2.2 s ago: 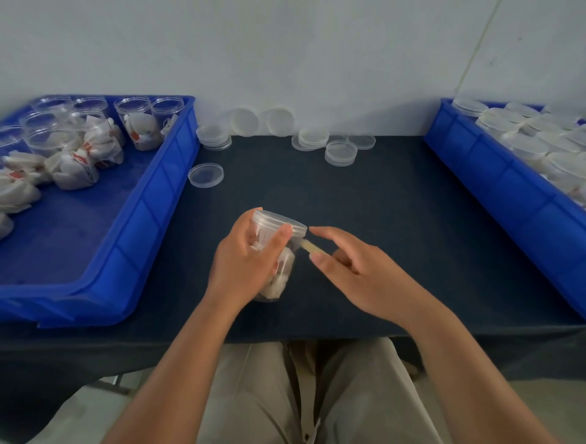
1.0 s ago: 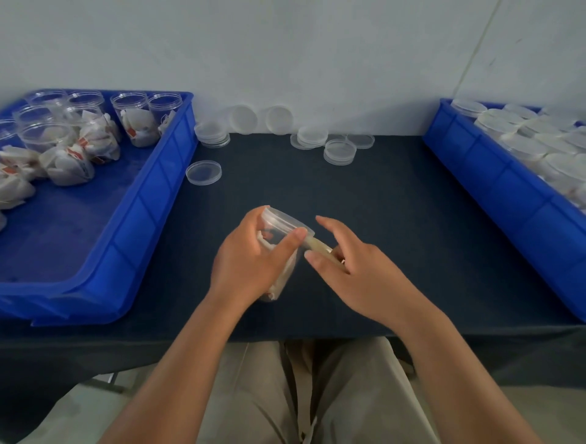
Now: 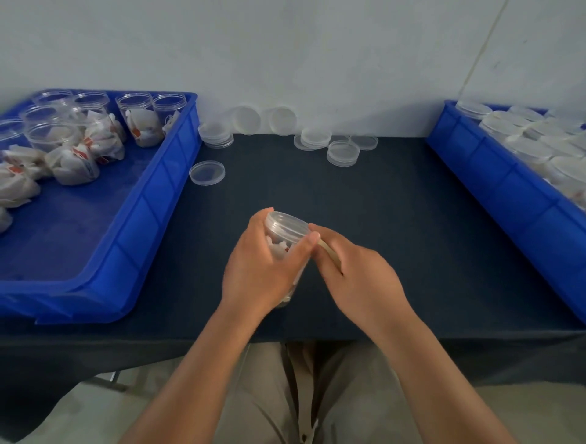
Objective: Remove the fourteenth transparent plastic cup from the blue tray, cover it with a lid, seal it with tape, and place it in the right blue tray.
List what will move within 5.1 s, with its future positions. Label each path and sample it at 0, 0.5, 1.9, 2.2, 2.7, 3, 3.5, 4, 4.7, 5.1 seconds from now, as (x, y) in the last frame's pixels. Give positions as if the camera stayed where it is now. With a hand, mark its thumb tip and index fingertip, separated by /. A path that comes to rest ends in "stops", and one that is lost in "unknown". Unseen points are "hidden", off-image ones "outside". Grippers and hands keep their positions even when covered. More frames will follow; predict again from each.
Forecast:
clear lidded plastic cup of tea bags: (281, 257) (277, 255) (278, 261) (285, 263) (281, 250) (281, 270) (272, 265) (278, 268) (415, 224) outside
roll of yellowish tape: (331, 254) (338, 243) (338, 244) (346, 250) (336, 238) (373, 245) (364, 249) stops
left hand: (315, 236)/(277, 208) (280, 208)/(292, 214) (290, 225)/(292, 210) (309, 246)/(297, 214) (310, 235)/(289, 206) (296, 252)/(288, 220) (276, 235)/(274, 212) (265, 220)/(280, 216) (255, 236)/(284, 232) (268, 241)/(287, 244)
right hand: (314, 245)/(308, 224) (325, 242)/(320, 218) (325, 241)/(313, 248) (329, 243)/(316, 248) (325, 229)/(313, 236) (336, 240)/(333, 244) (302, 234)/(306, 215) (302, 229)/(291, 211) (409, 222)/(438, 183) outside

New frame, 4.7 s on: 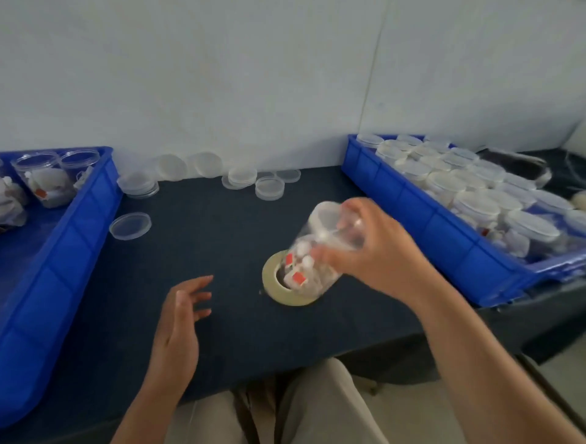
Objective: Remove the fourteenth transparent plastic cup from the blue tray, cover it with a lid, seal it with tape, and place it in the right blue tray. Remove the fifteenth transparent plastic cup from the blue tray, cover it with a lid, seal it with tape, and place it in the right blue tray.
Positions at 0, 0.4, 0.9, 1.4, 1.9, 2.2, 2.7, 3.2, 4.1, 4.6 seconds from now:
clear lidded plastic cup of tea bags: (320, 251) (471, 175) (485, 191) (476, 195) (470, 211) (472, 214) (472, 214) hidden hidden hidden
clear plastic cup of tea bags: (6, 207) (6, 207) (6, 207) (6, 207) (6, 207) (6, 207) (6, 207) (6, 207) outside outside
left hand: (177, 288)/(211, 277) (195, 289)/(216, 288) (211, 302)/(221, 293) (214, 303)/(223, 295) (216, 305)/(225, 296) (215, 303)/(225, 295) (200, 295)/(218, 313) (155, 268)/(158, 274) outside outside
right hand: (309, 252)/(334, 212) (471, 148)/(503, 153) (471, 168)/(492, 153) (469, 193)/(494, 173) (450, 213)/(466, 199) (533, 132)/(515, 151) (254, 268)/(268, 285) (205, 310)/(222, 330) (205, 317)/(221, 331) (210, 314)/(224, 327)

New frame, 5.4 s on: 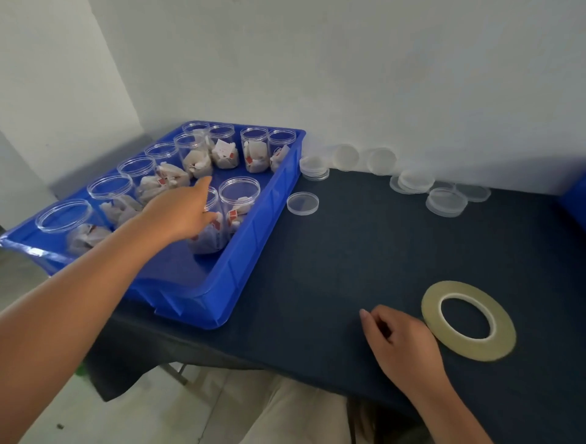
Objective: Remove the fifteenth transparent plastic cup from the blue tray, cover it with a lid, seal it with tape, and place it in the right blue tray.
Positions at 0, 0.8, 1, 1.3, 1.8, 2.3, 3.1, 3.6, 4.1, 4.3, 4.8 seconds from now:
clear plastic cup of tea bags: (205, 222) (353, 275) (369, 276) (367, 276) (366, 275) (367, 277) (371, 283) (372, 286) (379, 292) (378, 304) (383, 298)
round translucent plastic lid: (303, 203) (303, 203) (303, 203) (311, 205) (315, 238) (311, 268) (371, 256) (370, 266) (376, 274) (376, 284) (374, 285)
left hand: (213, 211)/(210, 178) (356, 278)/(350, 272) (379, 302)/(372, 276) (329, 205)/(328, 201) (335, 246)/(315, 246) (337, 286)/(315, 245) (408, 292)/(404, 233) (393, 305)/(410, 259) (431, 301)/(398, 245) (399, 325)/(428, 312) (451, 314)/(393, 270)
right hand: (362, 315)/(376, 341) (348, 325)/(368, 289) (349, 317)/(384, 268) (354, 308)/(383, 272) (354, 309)/(384, 272) (355, 308)/(384, 274) (358, 311)/(389, 269) (359, 311)/(385, 271) (348, 318)/(374, 286) (348, 330)/(366, 296) (355, 320)/(372, 301)

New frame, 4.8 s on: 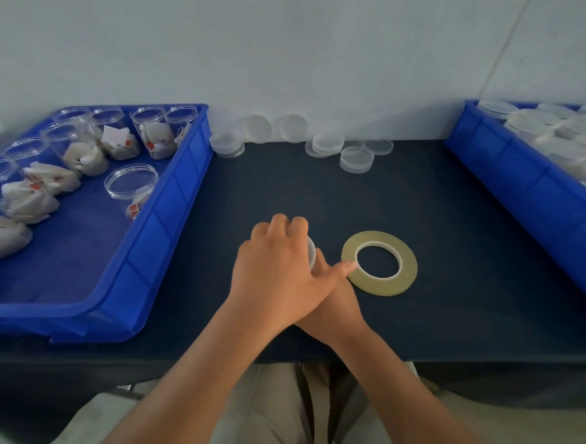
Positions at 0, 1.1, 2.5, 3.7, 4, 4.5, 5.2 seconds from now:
roll of yellowish tape: (379, 263) (379, 263) (360, 285) (347, 261) (346, 258) (336, 277) (348, 263)
clear plastic cup of tea bags: (299, 261) (294, 270) (290, 256) (297, 271) (296, 271) (286, 271) (290, 280)
round translucent plastic lid: (289, 251) (291, 250) (290, 244) (301, 237) (301, 236) (293, 236) (304, 244)
left hand: (352, 262)/(302, 233) (331, 281)/(292, 205) (333, 274)/(328, 272) (328, 257)/(296, 218) (311, 245)/(294, 216) (287, 232)/(289, 225) (276, 228)/(288, 227)
right hand: (274, 289)/(289, 266) (287, 317)/(296, 246) (343, 301)/(348, 277) (326, 252)/(322, 268) (322, 248)/(322, 266) (329, 259)/(313, 256) (326, 254)/(320, 238)

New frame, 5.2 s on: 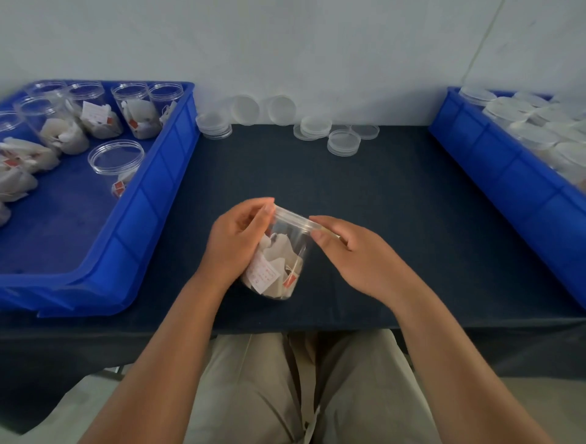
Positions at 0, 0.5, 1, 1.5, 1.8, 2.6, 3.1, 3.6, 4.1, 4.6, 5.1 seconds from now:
roll of yellowish tape: (335, 237) (323, 241) (333, 235) (330, 244) (325, 240) (339, 226) (334, 220) (337, 240) (331, 234) (327, 240) (324, 239)
clear plastic cup of tea bags: (279, 253) (276, 250) (275, 257) (280, 256) (278, 251) (280, 254) (284, 267) (276, 265) (279, 260) (273, 256) (271, 258)
round translucent plastic lid: (294, 218) (283, 216) (292, 224) (291, 221) (285, 218) (296, 220) (291, 226) (284, 228) (287, 224) (285, 222) (282, 223)
left hand: (267, 203)/(278, 204) (286, 205)/(273, 198) (273, 204)/(291, 211) (284, 212)/(285, 220) (300, 220)/(278, 207) (278, 206)/(284, 198) (292, 220)/(283, 208) (274, 228)/(271, 209) (303, 227)/(281, 200) (284, 212)/(282, 206) (279, 221)/(283, 202)
right hand: (315, 227)/(308, 214) (313, 239)/(306, 216) (324, 233)/(314, 214) (314, 235)/(307, 218) (311, 243)/(310, 218) (319, 231)/(311, 221) (313, 229)/(303, 213) (319, 234)/(304, 218) (313, 237)/(306, 226) (319, 244)/(313, 229) (307, 235)/(300, 213)

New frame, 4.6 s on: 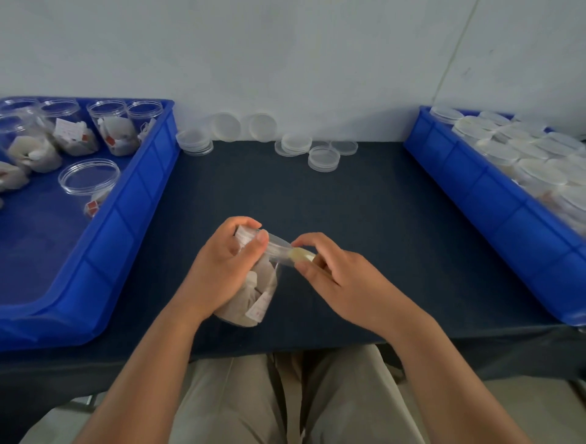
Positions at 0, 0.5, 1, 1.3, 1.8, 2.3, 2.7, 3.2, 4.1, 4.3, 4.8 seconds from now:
roll of yellowish tape: (307, 258) (303, 257) (294, 263) (316, 255) (317, 256) (321, 268) (322, 263) (368, 258) (345, 254) stops
clear plastic cup of tea bags: (252, 276) (251, 279) (251, 272) (253, 274) (257, 277) (257, 277) (259, 273) (312, 318) (271, 275) (273, 273) (277, 276)
round translucent plastic lid: (264, 242) (261, 242) (259, 237) (264, 238) (266, 240) (266, 240) (269, 239) (325, 284) (268, 236) (272, 236) (278, 237)
left hand: (262, 232)/(261, 225) (257, 241)/(263, 220) (267, 236)/(257, 225) (260, 228)/(261, 231) (268, 246)/(267, 221) (285, 248)/(262, 226) (290, 247)/(268, 226) (350, 306)/(316, 268) (272, 231)/(265, 227) (269, 229)/(268, 228) (252, 227)/(274, 222)
right hand: (299, 262)/(293, 247) (286, 254)/(280, 231) (297, 262)/(293, 254) (301, 255)/(288, 254) (292, 251)/(287, 244) (293, 259)/(287, 246) (305, 256)/(296, 260) (331, 252)/(327, 255) (289, 233)/(279, 214) (301, 233)/(287, 214) (301, 227)/(287, 223)

